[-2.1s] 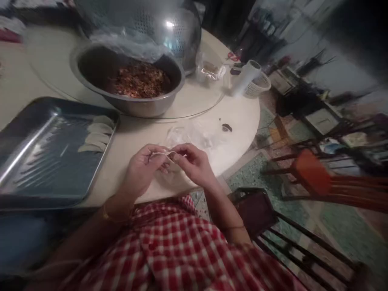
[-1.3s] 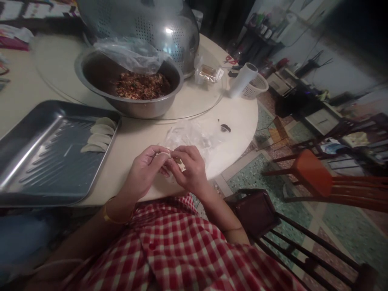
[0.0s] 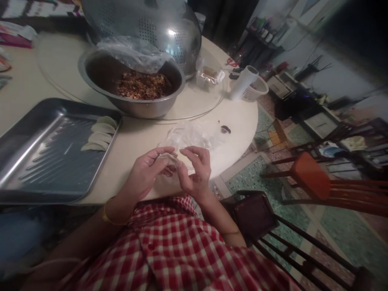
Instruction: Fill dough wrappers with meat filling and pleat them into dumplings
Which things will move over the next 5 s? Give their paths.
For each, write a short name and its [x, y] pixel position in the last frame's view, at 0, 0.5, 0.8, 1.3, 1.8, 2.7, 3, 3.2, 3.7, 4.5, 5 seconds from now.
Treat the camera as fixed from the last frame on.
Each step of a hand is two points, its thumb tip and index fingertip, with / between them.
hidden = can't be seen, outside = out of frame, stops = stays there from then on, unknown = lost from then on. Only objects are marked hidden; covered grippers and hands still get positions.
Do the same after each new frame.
left hand: [172, 158]/[173, 151] [174, 160]/[170, 158] [175, 163]/[174, 157] [178, 163]/[176, 160] [178, 158]/[177, 158] [180, 159]/[175, 157] [179, 157]/[174, 156] [177, 157]/[173, 156] [179, 158]/[175, 158] [177, 165]/[173, 151] [177, 165]/[173, 152]
right hand: [180, 163]/[178, 152] [183, 164]/[180, 160] [187, 159]/[183, 160] [185, 159]/[179, 161] [181, 162]/[180, 161] [186, 164]/[183, 163] [186, 166]/[185, 159] [183, 164]/[182, 160] [181, 166]/[181, 155] [184, 165]/[182, 159] [183, 163]/[179, 162]

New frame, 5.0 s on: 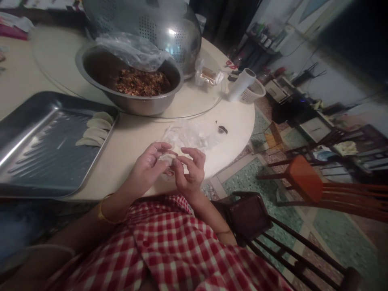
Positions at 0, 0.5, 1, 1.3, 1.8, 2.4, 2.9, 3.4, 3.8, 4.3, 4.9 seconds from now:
folded dumpling: [169, 159] [168, 161] [166, 161] [165, 160] [164, 164] [168, 163] [176, 171] [171, 173] stops
left hand: [172, 162]/[169, 150] [174, 163]/[170, 151] [176, 165]/[173, 152] [175, 165]/[172, 151] [174, 170]/[173, 151] [171, 166]/[170, 148] [177, 172]/[182, 164] [167, 169]/[175, 168] [167, 172]/[174, 169] [171, 176]/[174, 175] [175, 183]/[177, 180]
right hand: [178, 161]/[174, 159] [177, 161]/[173, 159] [174, 156]/[168, 157] [171, 158]/[167, 159] [168, 161]/[163, 158] [194, 152]/[188, 136] [189, 147]/[169, 141] [185, 147]/[163, 141] [182, 147]/[162, 141] [182, 149]/[162, 143] [182, 149]/[158, 144]

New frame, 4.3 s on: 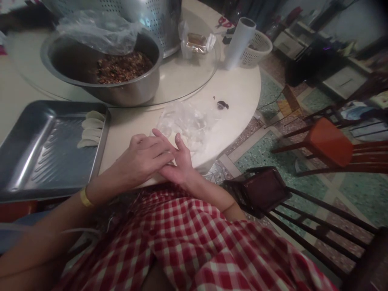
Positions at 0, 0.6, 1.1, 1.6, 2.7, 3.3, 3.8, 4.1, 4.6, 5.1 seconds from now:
folded dumpling: [171, 160] [170, 159] [172, 159] [164, 158] [162, 158] [161, 158] [161, 156] [159, 159] [153, 161] [153, 161]
left hand: [168, 163]/[172, 160] [173, 169]/[176, 165] [170, 166]/[177, 162] [157, 153]/[157, 152] [150, 158]/[150, 161] [149, 160]/[150, 161] [149, 158]/[147, 157] [149, 157]/[151, 159] [143, 158]/[147, 156] unknown
right hand: [176, 134]/[153, 131] [176, 133]/[149, 132] [176, 134]/[152, 134] [180, 133]/[159, 126] [179, 133]/[157, 126] [179, 132]/[157, 125] [177, 131]/[157, 124] [173, 134]/[152, 128] [164, 135]/[142, 130] [160, 137]/[138, 132]

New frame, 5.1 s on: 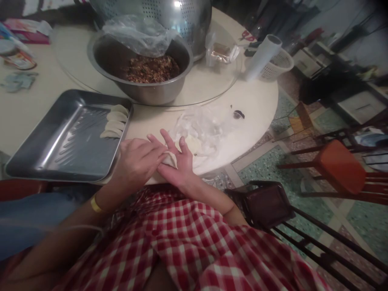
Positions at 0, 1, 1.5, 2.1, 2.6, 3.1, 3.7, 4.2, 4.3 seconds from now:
folded dumpling: [170, 159] [125, 162] [102, 148] [109, 144] [113, 144] [110, 145] [110, 145] [107, 144] [106, 143]
right hand: [179, 137]/[160, 130] [146, 134]/[118, 130] [177, 125]/[158, 121] [180, 123]/[162, 119] stops

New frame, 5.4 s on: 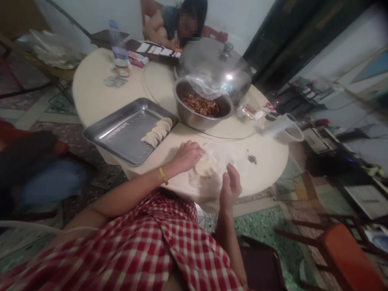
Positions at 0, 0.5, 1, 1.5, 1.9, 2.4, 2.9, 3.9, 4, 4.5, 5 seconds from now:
round dough wrapper: [204, 167] [204, 167] [210, 167] [208, 166] [212, 163] [203, 153] [205, 136] [192, 137] stops
metal spoon: hidden hidden hidden hidden hidden hidden hidden [216, 93] [212, 93] [208, 102] [205, 103]
left hand: [200, 154]/[203, 154] [207, 158]/[206, 158] [209, 160]/[208, 160] [206, 160]/[208, 159] [206, 164]/[202, 165] [194, 137]/[211, 142] [203, 136]/[209, 132] [191, 132]/[192, 142] [191, 134]/[192, 145] [193, 133]/[194, 142] [194, 134]/[197, 140]
right hand: [225, 173]/[225, 165] [215, 167]/[212, 162] [213, 166]/[210, 161] [212, 164]/[208, 163] [209, 168]/[207, 166] [208, 145]/[208, 148] [221, 128]/[218, 126] [224, 83]/[220, 90] [218, 84]/[216, 92] [210, 101]/[208, 107] [208, 98]/[206, 105]

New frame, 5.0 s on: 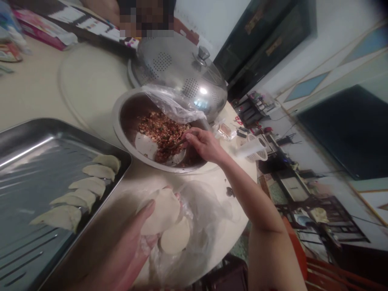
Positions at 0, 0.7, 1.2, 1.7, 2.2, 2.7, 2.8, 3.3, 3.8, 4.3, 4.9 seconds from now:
round dough wrapper: [160, 211] [152, 205] [159, 203] [159, 204] [161, 203] [162, 204] [162, 204] [163, 204] [162, 203] [161, 203] [165, 208]
metal spoon: [181, 141] [182, 202] [171, 244] [173, 245] [168, 269] [183, 235] [185, 238] [178, 238] [186, 235] [196, 134] hidden
left hand: [162, 200]/[168, 191] [138, 186]/[164, 179] [144, 188]/[172, 190] [147, 188]/[176, 185] [147, 185]/[171, 181] [149, 185]/[173, 187] [149, 185]/[174, 187] [150, 188]/[175, 190] [149, 185]/[173, 183] [152, 188]/[173, 186] [152, 191]/[177, 188]
right hand: [184, 133]/[182, 141] [235, 192]/[221, 193] [214, 277]/[198, 283] [211, 285]/outside outside [223, 259]/[206, 260] [229, 267]/[211, 268] [217, 263]/[198, 270] [237, 270]/[218, 269] [201, 122]/[199, 126] [246, 156]/[236, 148]

